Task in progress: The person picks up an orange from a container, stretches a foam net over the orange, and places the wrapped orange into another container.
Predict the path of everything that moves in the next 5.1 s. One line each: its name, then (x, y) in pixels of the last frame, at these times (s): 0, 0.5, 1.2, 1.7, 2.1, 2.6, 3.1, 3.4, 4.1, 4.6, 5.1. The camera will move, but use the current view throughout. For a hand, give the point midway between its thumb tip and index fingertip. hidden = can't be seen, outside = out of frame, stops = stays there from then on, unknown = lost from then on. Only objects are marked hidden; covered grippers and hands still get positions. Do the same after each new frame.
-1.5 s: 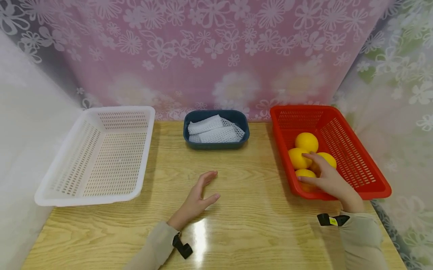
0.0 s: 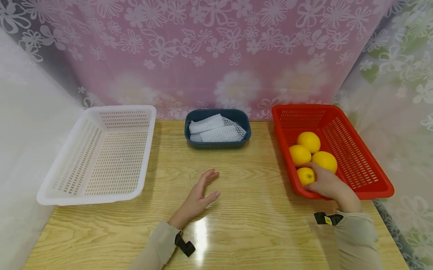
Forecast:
orange: (306, 177) (310, 173) (317, 164) (263, 167) (236, 175) (219, 182) (215, 182) (216, 182) (216, 182) (216, 183) (215, 185)
right hand: (305, 177) (311, 173) (316, 162) (264, 167) (237, 174) (221, 181) (215, 182) (215, 181) (217, 179) (221, 175) (223, 174)

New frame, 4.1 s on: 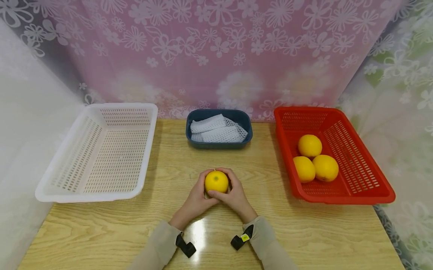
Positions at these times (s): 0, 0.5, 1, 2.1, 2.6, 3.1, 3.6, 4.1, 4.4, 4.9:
left hand: (223, 183) (225, 183) (224, 183) (226, 185) (219, 177) (212, 159) (215, 135) (216, 130) (215, 134) (216, 129)
right hand: (218, 179) (222, 176) (223, 175) (225, 175) (227, 172) (234, 157) (240, 129) (233, 126) (231, 131) (235, 131)

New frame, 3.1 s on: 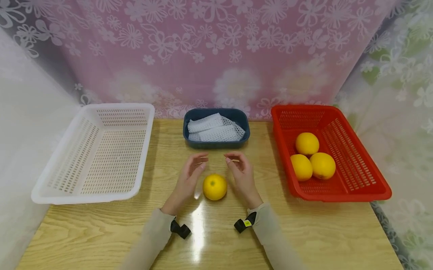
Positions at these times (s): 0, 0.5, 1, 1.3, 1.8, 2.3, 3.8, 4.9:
white foam net: (219, 133) (219, 133) (218, 133) (217, 134) (218, 128) (221, 117) (223, 202) (217, 185)
left hand: (210, 158) (212, 134) (213, 129) (213, 133) (213, 128) (216, 119) (217, 189) (203, 179)
right hand: (232, 156) (237, 128) (231, 126) (229, 130) (232, 130) (237, 117) (218, 178) (231, 174)

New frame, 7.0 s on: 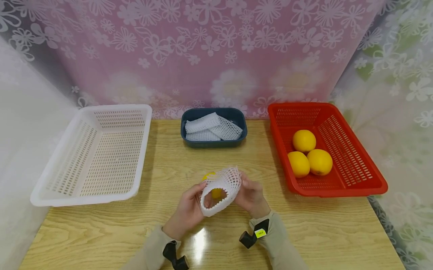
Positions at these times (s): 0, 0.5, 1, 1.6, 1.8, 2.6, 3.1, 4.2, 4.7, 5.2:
orange: (214, 185) (214, 185) (214, 185) (214, 185) (214, 185) (214, 185) (213, 185) (205, 182) stops
white foam net: (221, 191) (215, 183) (213, 183) (213, 186) (213, 186) (214, 185) (215, 188) (208, 184) stops
left hand: (211, 187) (207, 172) (205, 172) (206, 175) (207, 177) (206, 178) (205, 178) (213, 179) (207, 173) (210, 174)
right hand: (240, 178) (235, 165) (232, 167) (230, 170) (228, 172) (228, 173) (229, 173) (224, 172) (220, 176) (220, 176)

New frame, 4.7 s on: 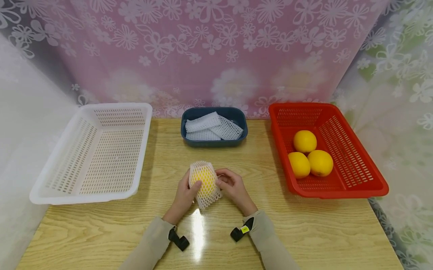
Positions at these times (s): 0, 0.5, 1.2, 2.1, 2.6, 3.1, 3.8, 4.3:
white foam net: (205, 184) (206, 184) (204, 180) (207, 182) (208, 179) (211, 178) stops
left hand: (207, 172) (210, 174) (207, 170) (211, 172) (213, 175) stops

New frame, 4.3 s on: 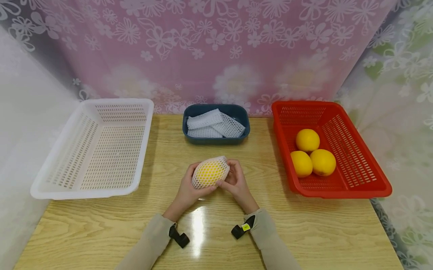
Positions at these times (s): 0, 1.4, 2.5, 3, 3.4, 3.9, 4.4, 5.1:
orange: (210, 173) (210, 175) (194, 165) (190, 182) (139, 173) (87, 120) (100, 115) (127, 132)
white foam net: (210, 173) (211, 174) (194, 165) (191, 180) (141, 172) (91, 119) (104, 114) (129, 132)
left hand: (214, 174) (214, 174) (198, 162) (194, 176) (150, 171) (96, 121) (107, 117) (133, 133)

